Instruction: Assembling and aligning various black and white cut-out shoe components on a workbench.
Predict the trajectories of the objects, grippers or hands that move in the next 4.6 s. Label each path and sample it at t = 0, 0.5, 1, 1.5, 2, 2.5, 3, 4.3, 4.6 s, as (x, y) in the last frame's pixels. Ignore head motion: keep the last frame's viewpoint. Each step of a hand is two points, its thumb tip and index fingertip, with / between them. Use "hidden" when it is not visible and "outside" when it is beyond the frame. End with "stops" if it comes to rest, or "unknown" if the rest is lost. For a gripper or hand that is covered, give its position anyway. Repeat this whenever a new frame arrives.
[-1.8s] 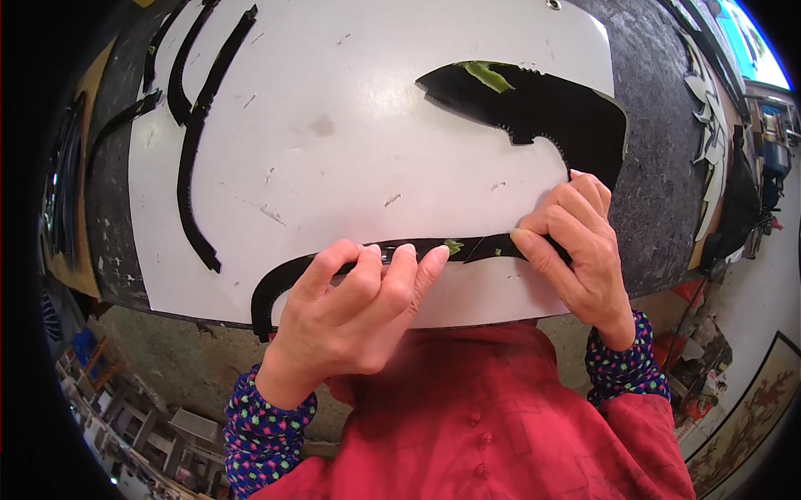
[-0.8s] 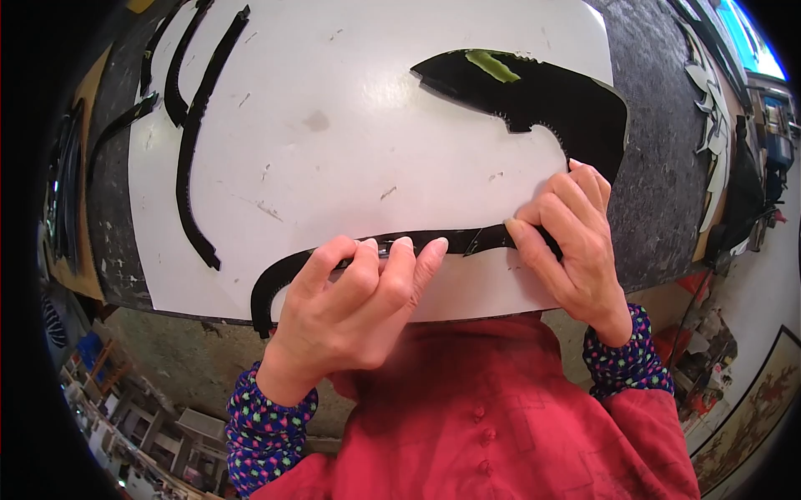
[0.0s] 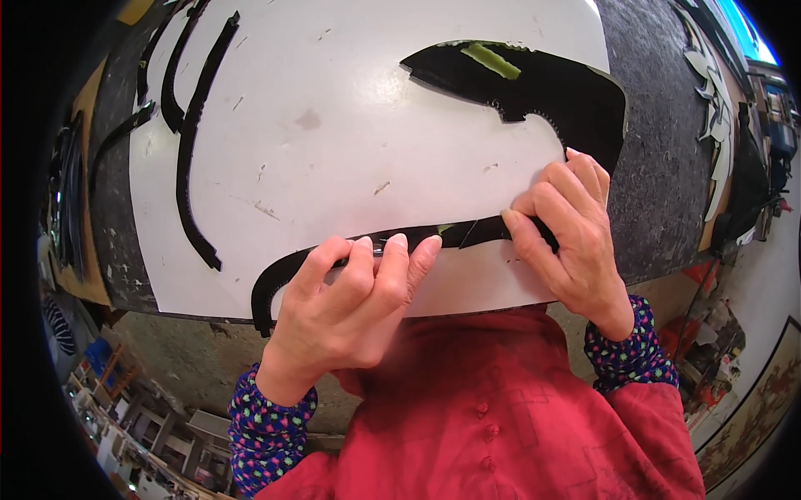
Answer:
curved black leather strip: (352, 246) (354, 246) (354, 246) (357, 244) (352, 242) (353, 240) (322, 240) hidden hidden
left hand: (381, 264)/(423, 239) (391, 261)/(454, 233) (395, 263)/(454, 233) (396, 263)/(451, 230) (387, 272)/(441, 242) (396, 280)/(428, 252) (389, 280)/(418, 244) unknown
right hand: (512, 218)/(522, 219) (512, 219)/(523, 220) (515, 221)/(527, 222) (508, 254)/(484, 225) (516, 250)/(515, 202) (460, 286)/(484, 215) (418, 130)/(394, 64) (690, 233)/(752, 120) (667, 99)/(666, 83)

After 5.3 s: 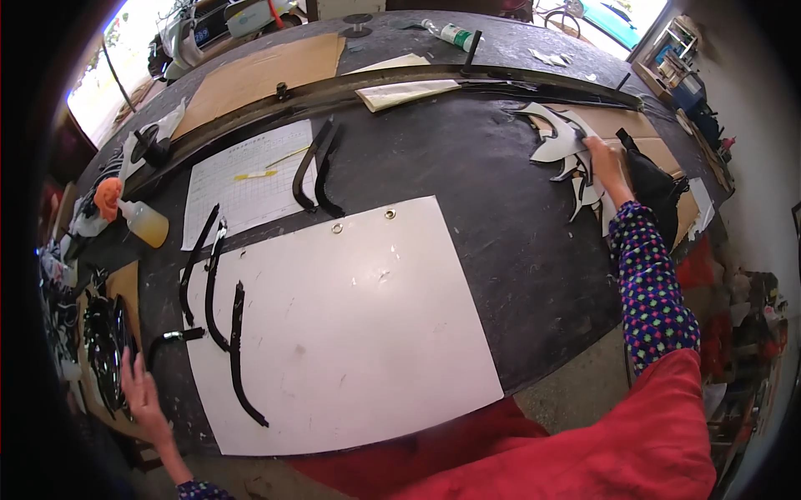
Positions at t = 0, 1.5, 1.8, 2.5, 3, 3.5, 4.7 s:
curved black leather strip: (235, 355) (279, 398) (284, 403) stops
large glossy black shoe panel: (559, 135) (406, 305) (385, 293) (398, 296) (396, 301) (396, 301) (403, 298)
left hand: (143, 376)/(135, 355) (337, 394)/(337, 376) (341, 407)/(342, 392) (337, 415)/(345, 393) (341, 409)/(344, 387) stops
right hand: (587, 138)/(586, 141) (407, 360)/(401, 350) (390, 377)/(390, 372) (392, 380)/(394, 377) (392, 377)/(399, 376) (388, 374)/(396, 374) (384, 373)/(393, 371)

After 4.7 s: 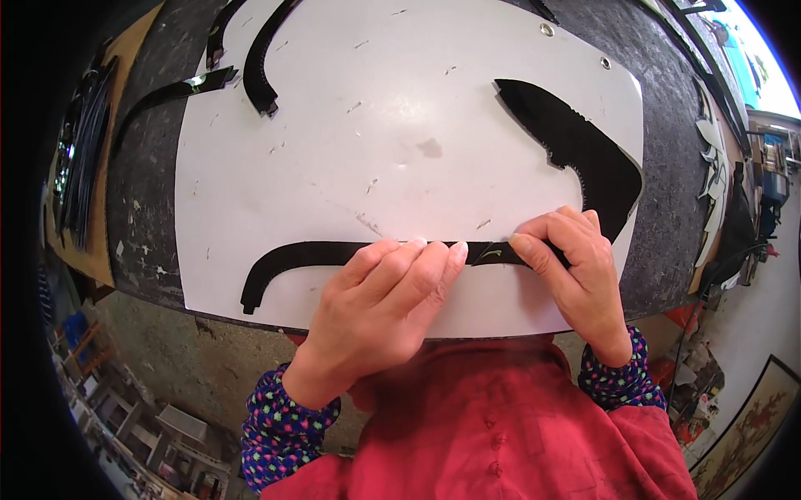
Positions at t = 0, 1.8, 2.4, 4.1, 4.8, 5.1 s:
left hand: (425, 279)/(451, 246) (419, 277)/(448, 250) (419, 277)/(448, 253) (409, 286)/(451, 250) (419, 279)/(449, 252) (419, 278)/(447, 251)

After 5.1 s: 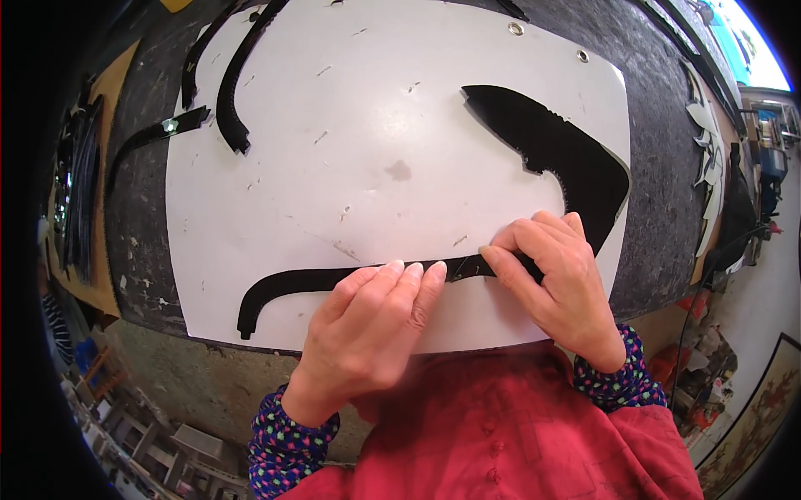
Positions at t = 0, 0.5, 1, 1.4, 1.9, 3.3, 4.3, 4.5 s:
curved black leather strip: (333, 278) (332, 279) (329, 279) (328, 278) (330, 276) (311, 271) (323, 266) (343, 247)
large glossy black shoe panel: (586, 165) (589, 167) (589, 166) (589, 166) (590, 169) (610, 199) (603, 212) (662, 220)
left hand: (405, 295)/(430, 267) (403, 297)/(423, 264) (407, 294)/(452, 263) (405, 292)/(454, 262) (411, 287)/(450, 254) (382, 291)/(416, 257) (577, 310)/(580, 231) (590, 293)/(590, 189)

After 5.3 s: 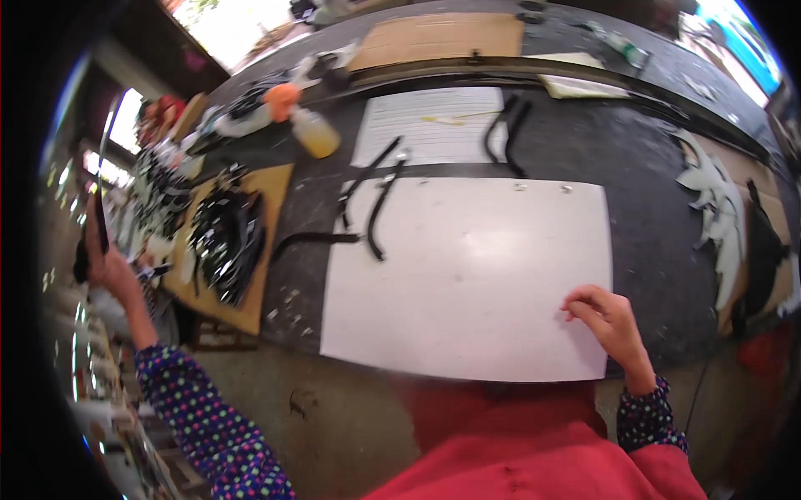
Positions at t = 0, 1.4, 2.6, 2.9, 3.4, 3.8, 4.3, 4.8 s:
curved black leather strip: (380, 200) (389, 190) (436, 330) stops
large glossy black shoe panel: hidden (637, 296) (577, 269) stops
left hand: (105, 225)/(90, 209) (384, 200)/(391, 173) (474, 348)/(488, 332) stops
right hand: (573, 306)/(568, 299) (638, 238)/(627, 231) (537, 331)/(540, 329) (529, 327)/(536, 328) stops

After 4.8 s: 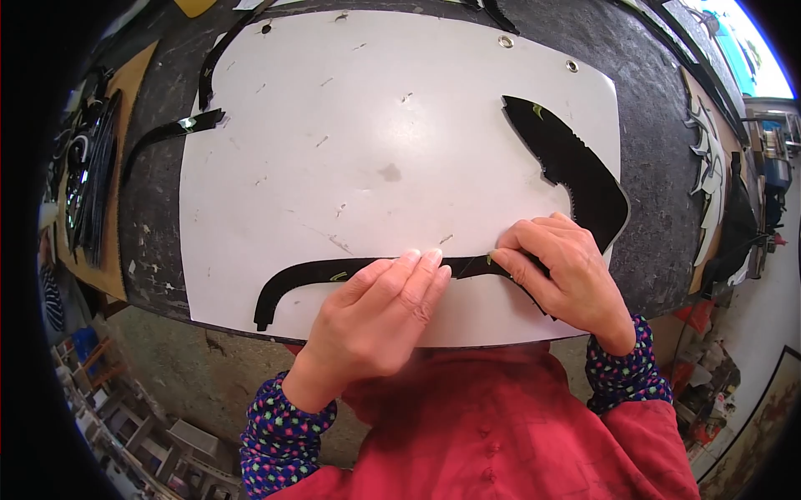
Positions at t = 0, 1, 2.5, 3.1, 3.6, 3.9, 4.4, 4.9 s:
curved black leather strip: (350, 269) (349, 268) (350, 267) (350, 267) (354, 262) (345, 264) (340, 260) (337, 259)
large glossy black shoe panel: (588, 182) (586, 183) (591, 187) (591, 187) (595, 190) (597, 192) (588, 193) (583, 198)
left hand: (416, 294)/(436, 267) (416, 294)/(440, 267) (417, 294)/(449, 267) (421, 294)/(459, 261) (418, 288)/(461, 249) (403, 293)/(433, 257) (409, 295)/(441, 256) (409, 294)/(443, 256)
right hand: (500, 257)/(510, 258) (504, 253)/(514, 257) (499, 254)/(509, 255) (494, 252)/(504, 253) (511, 250)/(512, 226) (517, 240)/(512, 205) (473, 269)/(478, 264) (486, 265)/(490, 253)

